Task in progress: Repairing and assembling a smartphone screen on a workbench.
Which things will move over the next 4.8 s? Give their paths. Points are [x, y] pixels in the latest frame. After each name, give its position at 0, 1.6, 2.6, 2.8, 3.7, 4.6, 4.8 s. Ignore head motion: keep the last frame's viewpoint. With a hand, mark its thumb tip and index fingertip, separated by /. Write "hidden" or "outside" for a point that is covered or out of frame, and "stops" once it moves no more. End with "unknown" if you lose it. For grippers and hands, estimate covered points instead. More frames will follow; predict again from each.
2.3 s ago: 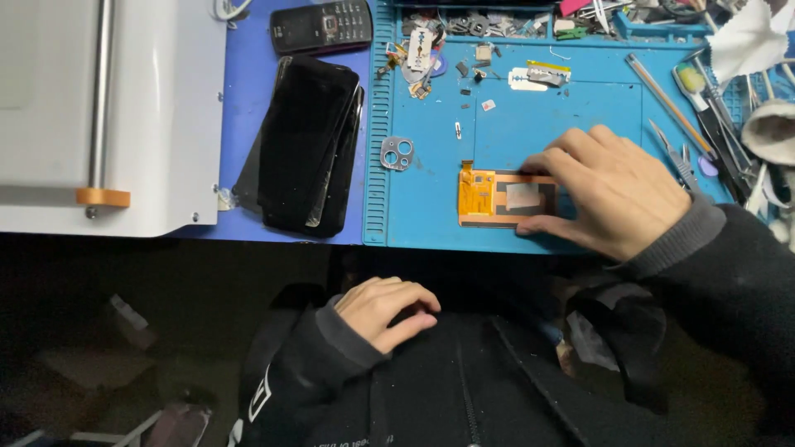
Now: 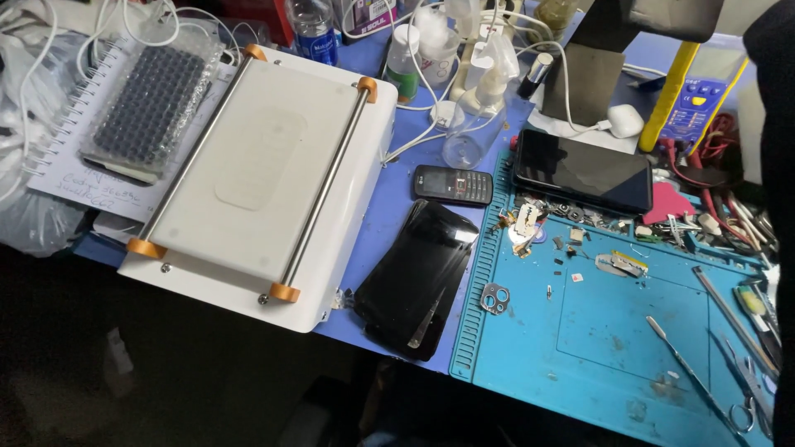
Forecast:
smartphone screen with blue backing and barcode sticker: [420, 269] [420, 269] [417, 259] [421, 263] [552, 296] [694, 348] [640, 349]

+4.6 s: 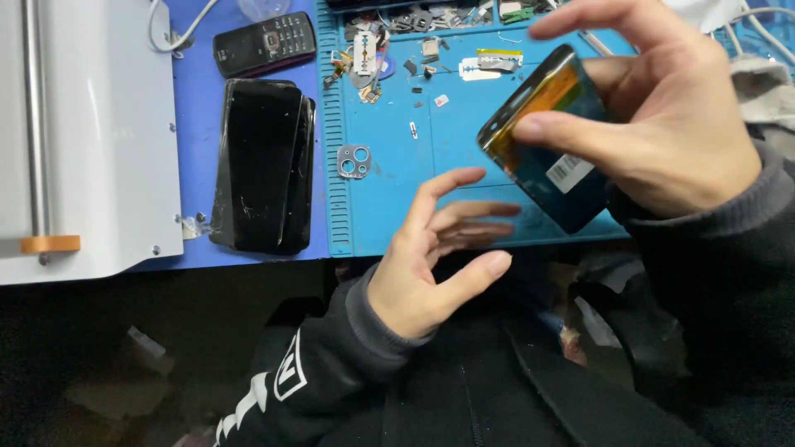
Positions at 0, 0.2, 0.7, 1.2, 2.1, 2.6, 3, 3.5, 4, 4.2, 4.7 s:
smartphone screen with blue backing and barcode sticker: [559, 139] [509, 166] [483, 169] [500, 183] [466, 177] [483, 199] [481, 123] stops
left hand: [497, 257]/[486, 179] [500, 224]/[498, 201] [461, 211]/[483, 229] [462, 243]/[479, 242] [457, 212]/[437, 120] [456, 216]/[437, 120] [444, 164]/[437, 147] [443, 165]/[437, 159] stops
right hand: [540, 108]/[552, 25] [486, 157]/[480, 83] [562, 179]/[552, 153] [567, 157]/[555, 143] [523, 145]/[516, 134] [548, 205]/[532, 191] [523, 192]/[530, 168] stops

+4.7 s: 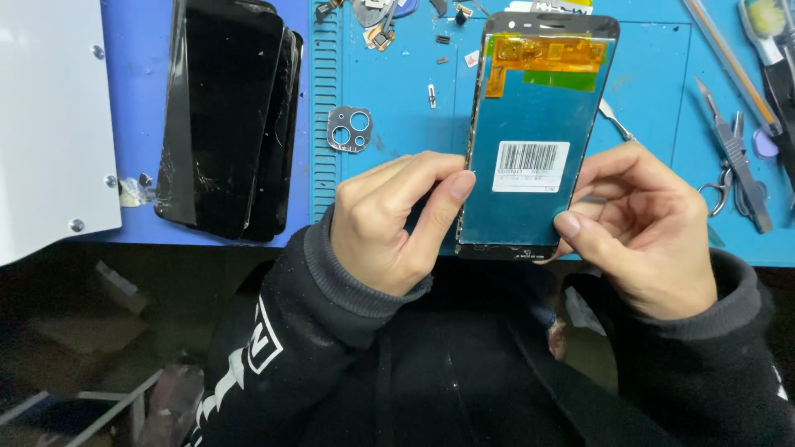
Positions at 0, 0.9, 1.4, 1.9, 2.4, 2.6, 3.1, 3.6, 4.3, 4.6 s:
smartphone screen with blue backing and barcode sticker: [537, 138] [535, 138] [564, 120] [549, 155] [575, 143] [585, 140] [619, 117] [506, 189] [553, 189] [552, 195]
left hand: [470, 177]/[464, 172] [469, 182]/[467, 173] [540, 282]/[559, 199] [547, 251]/[599, 225] [505, 226]/[572, 199] [497, 222]/[553, 189] [534, 251]/[535, 207] [523, 264]/[529, 226] [500, 256]/[498, 202] [510, 244]/[527, 120]
right hand: [565, 216]/[573, 181] [559, 215]/[568, 180] [556, 209]/[560, 119] [572, 237]/[549, 204] [609, 239]/[569, 152] [616, 244]/[576, 150] [599, 258]/[578, 160] [536, 285]/[539, 184] [572, 264]/[600, 197] [570, 258]/[613, 198]

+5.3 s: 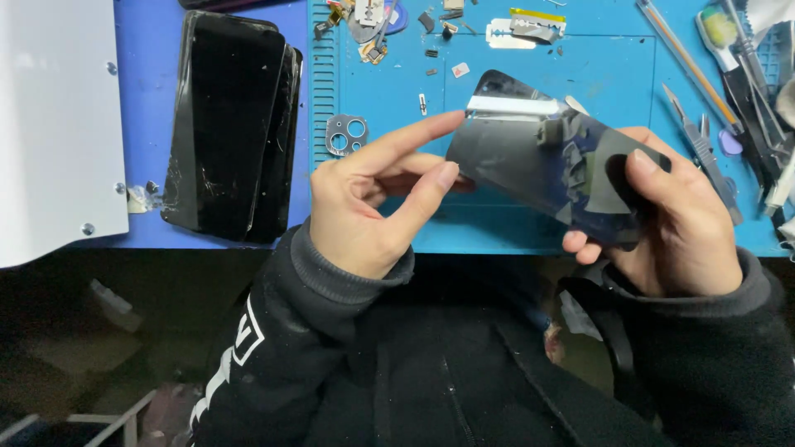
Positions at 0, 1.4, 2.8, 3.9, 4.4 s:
smartphone screen with blue backing and barcode sticker: [556, 159] [550, 147] [547, 163] [531, 171] [526, 172]
left hand: [443, 176]/[450, 115] [423, 151]/[382, 91] [399, 202]/[396, 121] [412, 197]/[386, 109] [406, 194]/[380, 109]
right hand: [643, 152]/[596, 151] [690, 137]/[582, 141] [678, 156]/[609, 176] [638, 162]/[561, 186] [640, 164]/[563, 186]

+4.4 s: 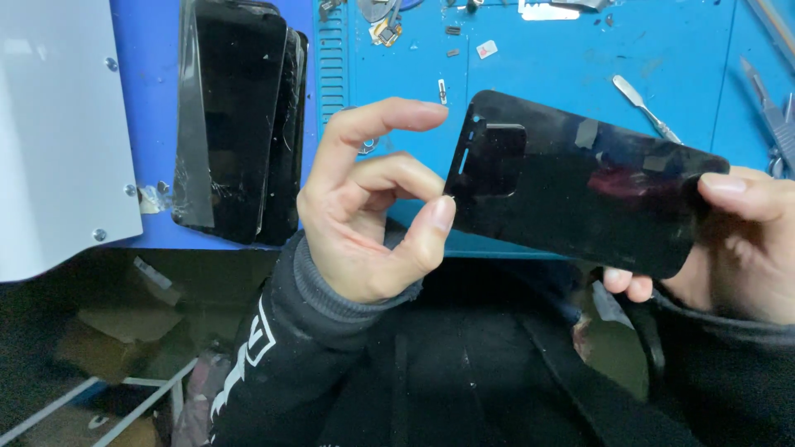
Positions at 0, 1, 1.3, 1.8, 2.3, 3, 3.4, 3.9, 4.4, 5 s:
smartphone screen with blue backing and barcode sticker: [581, 183] [591, 169] [589, 171] [600, 208] [565, 133] [563, 128] [559, 128] [564, 133] [578, 184] [551, 190]
left hand: [443, 205]/[419, 108] [441, 179]/[405, 114] [439, 176]/[400, 115] [479, 184]/[483, 132] [482, 165]/[471, 104] [467, 151]/[449, 92] [465, 154]/[447, 97] [469, 161]/[454, 98] [455, 167]/[459, 144] [450, 159]/[440, 138]
right hand: [718, 177]/[617, 195] [781, 142]/[648, 149] [779, 144]/[651, 154] [713, 215]/[687, 171] [688, 160]/[678, 118] [716, 138]/[677, 108] [711, 135]/[672, 108] [713, 137]/[672, 116] [703, 178]/[725, 152] [667, 244]/[659, 244]

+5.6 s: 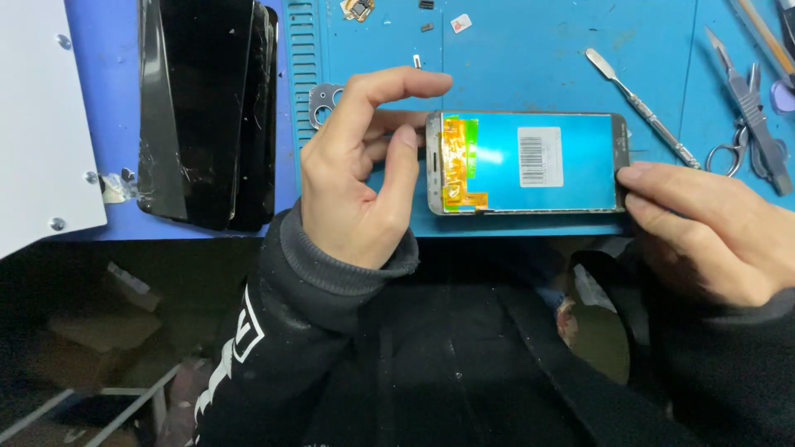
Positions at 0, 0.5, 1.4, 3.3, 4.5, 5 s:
smartphone screen with blue backing and barcode sticker: [528, 163] [520, 157] [532, 142] stops
left hand: [409, 126]/[424, 93] [404, 128]/[405, 66] [518, 322]/[490, 363] outside [526, 284]/[572, 250] [551, 187]/[584, 69]
right hand: [633, 216]/[630, 194] [639, 212]/[639, 200] [570, 317]/[586, 292] [505, 288]/[509, 273] [780, 189]/[790, 183] [784, 119]/outside

